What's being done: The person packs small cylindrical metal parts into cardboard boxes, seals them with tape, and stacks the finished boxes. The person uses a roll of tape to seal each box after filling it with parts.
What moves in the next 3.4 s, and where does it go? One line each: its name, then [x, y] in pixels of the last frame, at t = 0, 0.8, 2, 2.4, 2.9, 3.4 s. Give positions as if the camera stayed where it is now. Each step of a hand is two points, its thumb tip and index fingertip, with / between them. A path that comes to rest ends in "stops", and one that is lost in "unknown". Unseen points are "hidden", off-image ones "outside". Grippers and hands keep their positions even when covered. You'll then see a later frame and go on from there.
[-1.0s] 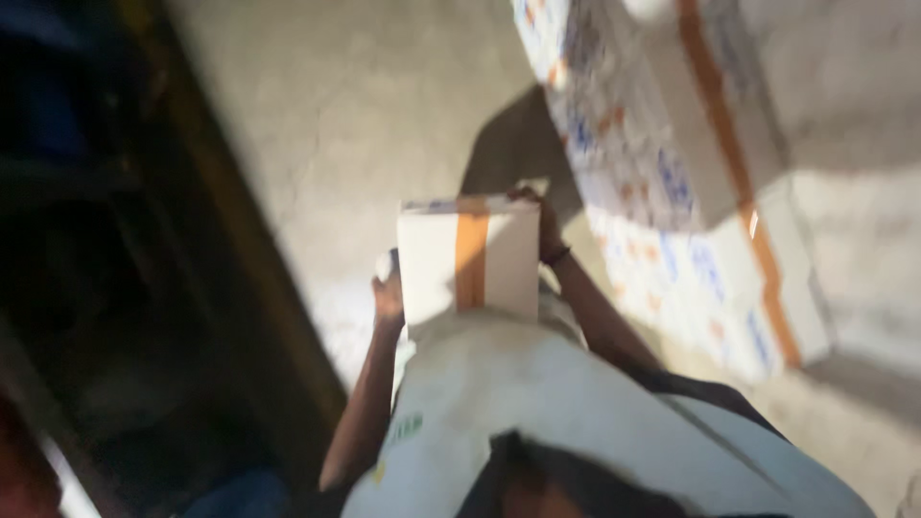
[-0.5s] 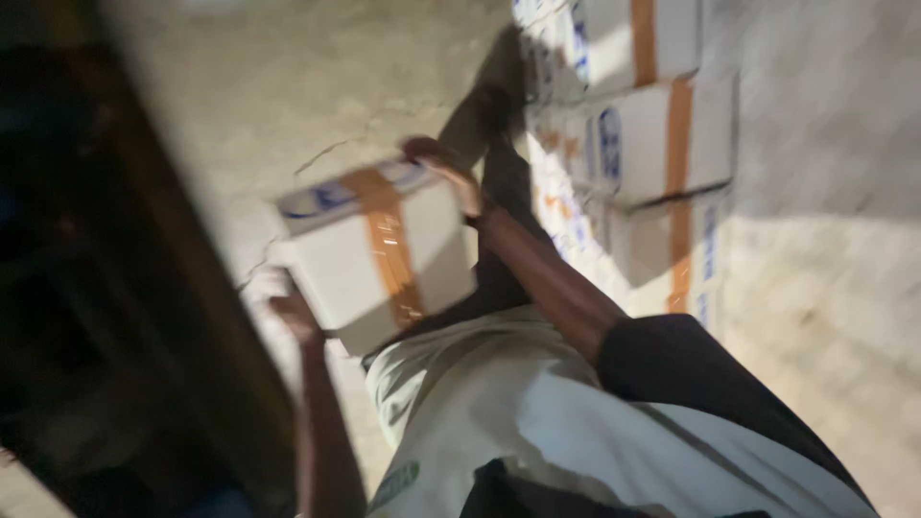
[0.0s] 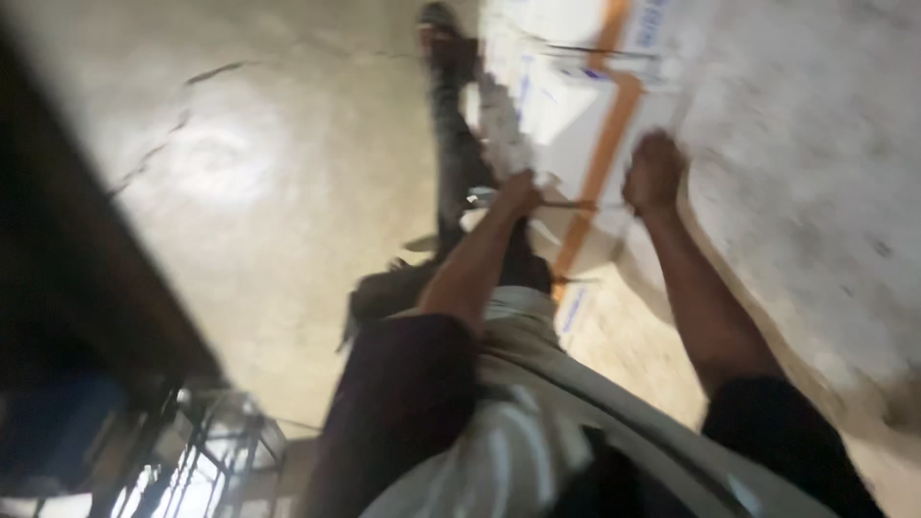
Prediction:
white taped carton: [583, 144] outside hidden hidden hidden hidden
small white plastic wrap: [260, 406] [344, 453] outside outside outside outside
left hand: [549, 199]/[538, 176] [330, 447]/[337, 443] outside outside outside outside
right hand: [629, 117]/[657, 66] [287, 374]/[292, 358] outside outside outside outside

